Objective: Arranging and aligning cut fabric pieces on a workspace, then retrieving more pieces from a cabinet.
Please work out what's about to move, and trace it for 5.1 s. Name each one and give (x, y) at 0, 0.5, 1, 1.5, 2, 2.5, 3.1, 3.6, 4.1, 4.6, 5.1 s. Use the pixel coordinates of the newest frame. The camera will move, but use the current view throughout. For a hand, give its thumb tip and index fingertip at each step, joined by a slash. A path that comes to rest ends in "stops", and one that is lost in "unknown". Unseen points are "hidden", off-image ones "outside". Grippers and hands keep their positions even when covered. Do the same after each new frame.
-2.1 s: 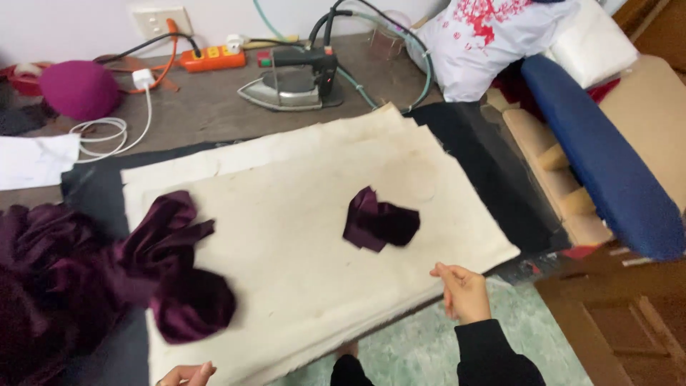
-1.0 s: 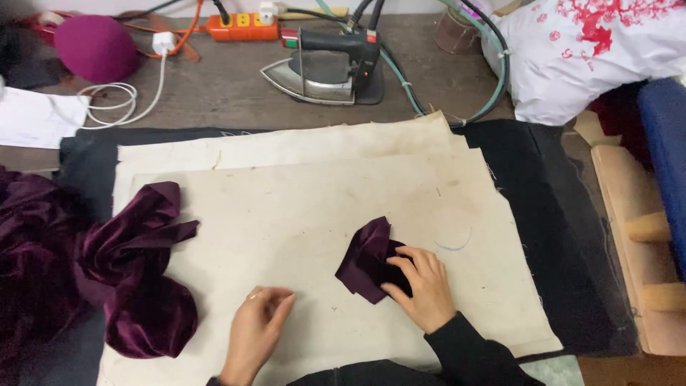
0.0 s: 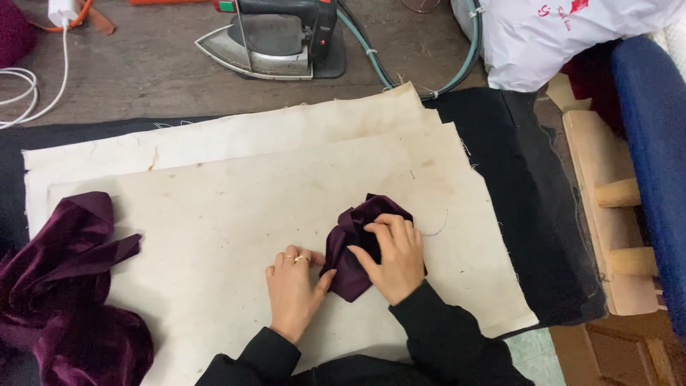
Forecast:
cut purple velvet panel: (359, 247) (365, 244) (368, 243) (375, 243) (322, 252) (305, 245) (301, 243) (305, 253) (304, 262) stops
black fabric strip: hidden (371, 243) (371, 243) (365, 243) (291, 268) (273, 262) (273, 262) (273, 262) (273, 285) (260, 245) (179, 144)
left hand: (333, 272)/(321, 266) (230, 266)/(209, 247) (252, 265)/(238, 256) (307, 250)/(301, 250) (219, 252)/(208, 253) (177, 264)/(163, 260) (196, 282)/(197, 270) (187, 306)/(174, 270) (280, 351)/(267, 303) (222, 255)/(226, 246) (165, 167)/(159, 141)
right hand: (351, 245)/(367, 229) (419, 217)/(417, 214) (436, 216)/(436, 216) (456, 210)/(460, 212) (421, 207)/(423, 209) (408, 220)/(407, 216) (404, 242)/(409, 239) (423, 245)/(427, 232) (416, 264)/(414, 248) (417, 262)/(415, 248) (407, 200)/(408, 195)

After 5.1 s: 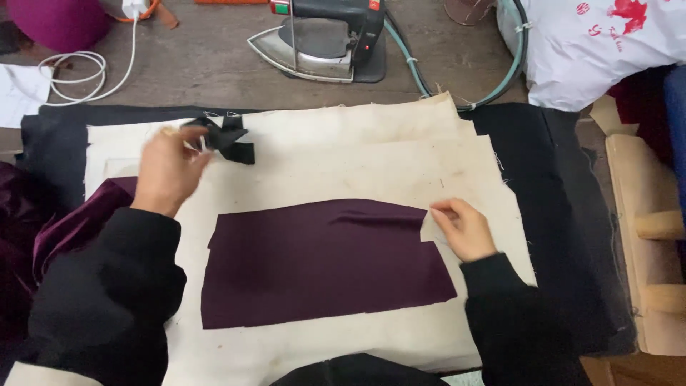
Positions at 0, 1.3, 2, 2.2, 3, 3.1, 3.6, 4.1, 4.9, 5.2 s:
cut purple velvet panel: (327, 264) (323, 223) (313, 243) stops
left hand: (207, 157)/(205, 132) (197, 282)/(193, 279) (314, 208)/(297, 213) (315, 208)/(297, 213) (329, 294)/(331, 278) (324, 301)/(331, 281) (324, 304)/(332, 286) (315, 302)/(329, 278) (293, 255)/(299, 247) (300, 239)/(307, 231)
right hand: (432, 212)/(434, 208) (474, 259)/(474, 256) (332, 239)/(322, 219) (331, 250)/(328, 242) (346, 285)/(335, 276) (341, 280)/(323, 263) (332, 219)/(315, 198) (343, 265)/(323, 252) (354, 278)/(337, 263) (343, 272)/(327, 256)

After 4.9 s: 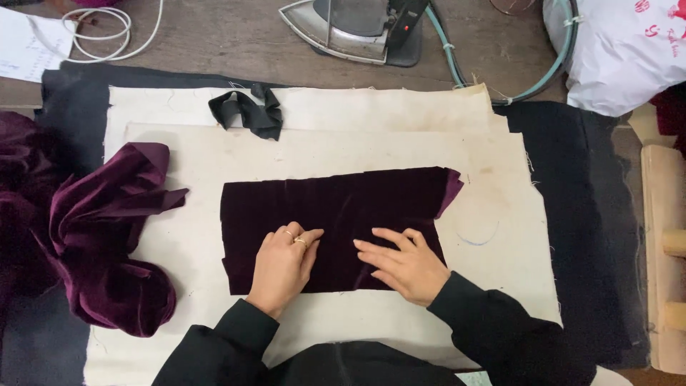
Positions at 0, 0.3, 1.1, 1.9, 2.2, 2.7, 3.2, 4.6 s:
left hand: (314, 242)/(320, 234) (322, 226)/(329, 218) (331, 197)/(341, 184) (322, 293)/(344, 274) (310, 306)/(324, 283) (239, 294)/(246, 278) (272, 302)/(285, 279) (299, 299)/(306, 282)
right hand: (375, 271)/(357, 254) (364, 264)/(349, 246) (358, 302)/(346, 289) (360, 220)/(343, 204) (387, 236)/(377, 219) (438, 280)/(431, 274) (401, 288)/(387, 271) (436, 281)/(424, 277)

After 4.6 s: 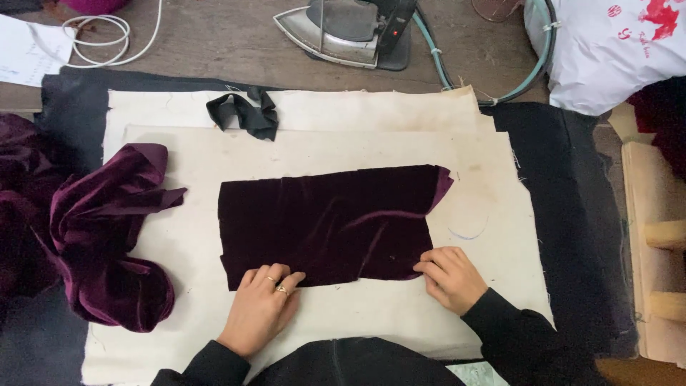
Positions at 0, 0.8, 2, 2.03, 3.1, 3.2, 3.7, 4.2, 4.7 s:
left hand: (296, 292)/(302, 275) (337, 291)/(351, 269) (333, 294)/(352, 272) (332, 294)/(352, 272) (320, 210)/(337, 188) (320, 210)/(338, 188) (320, 210)/(338, 188) (323, 258)/(335, 245) (326, 293)/(348, 270)
right hand: (428, 272)/(417, 269) (364, 286)/(345, 265) (360, 243)/(350, 235) (359, 241)/(350, 231) (352, 242)/(344, 231) (354, 256)/(350, 247) (354, 232)/(340, 210) (380, 261)/(366, 254) (359, 262)/(353, 254)

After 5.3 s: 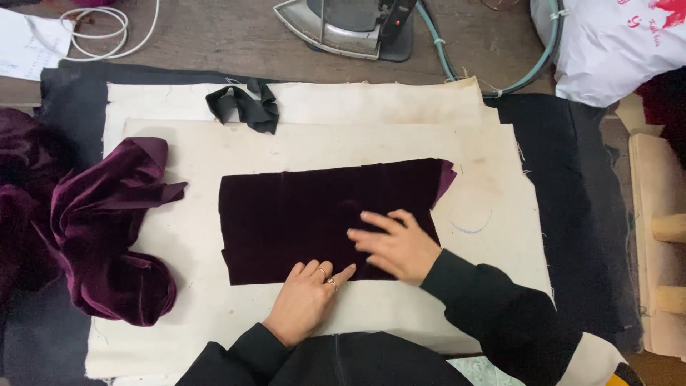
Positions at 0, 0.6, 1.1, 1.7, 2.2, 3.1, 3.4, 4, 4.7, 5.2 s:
cut purple velvet panel: (329, 223) (329, 223) (330, 223) (338, 252) (328, 219) (330, 218) (332, 218) (333, 219) (330, 232) (335, 231)
left hand: (327, 286)/(352, 264) (309, 296)/(335, 270) (249, 275)/(253, 267) (211, 209)/(217, 195) (205, 216)/(200, 212) (234, 255)/(221, 258) (232, 255)/(221, 261) (232, 255)/(219, 262) (224, 277)/(213, 276) (335, 256)/(329, 216)
right hand: (367, 258)/(357, 247) (376, 232)/(370, 217) (427, 260)/(421, 260) (464, 180)/(461, 177) (457, 235)/(460, 236) (451, 243)/(453, 243) (495, 224)/(498, 224) (451, 252)/(460, 259) (460, 265)/(473, 260) (349, 260)/(350, 222)

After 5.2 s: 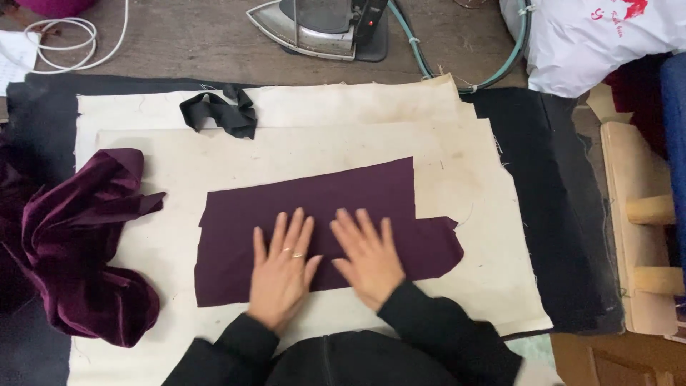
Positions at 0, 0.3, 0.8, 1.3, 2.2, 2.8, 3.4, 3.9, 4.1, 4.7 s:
black fabric strip: (221, 112) (221, 112) (221, 112) (221, 112) (221, 112) (221, 112) (221, 112) (221, 112) (221, 112) (368, 214)
left hand: (320, 257)/(311, 218) (296, 219)/(284, 184) (288, 255)/(277, 212) (250, 252)/(230, 213) (256, 250)/(235, 213) (255, 251)/(236, 213) (275, 242)/(257, 204) (216, 171)/(195, 145) (200, 138)/(160, 87) (322, 191)/(350, 176)
right hand: (335, 260)/(333, 223) (343, 209)/(341, 178) (380, 263)/(380, 227) (464, 223)/(459, 217) (466, 219)/(467, 223) (388, 240)/(388, 204) (377, 205)/(378, 170) (379, 149)/(368, 133) (380, 114)/(357, 121) (394, 184)/(356, 193)

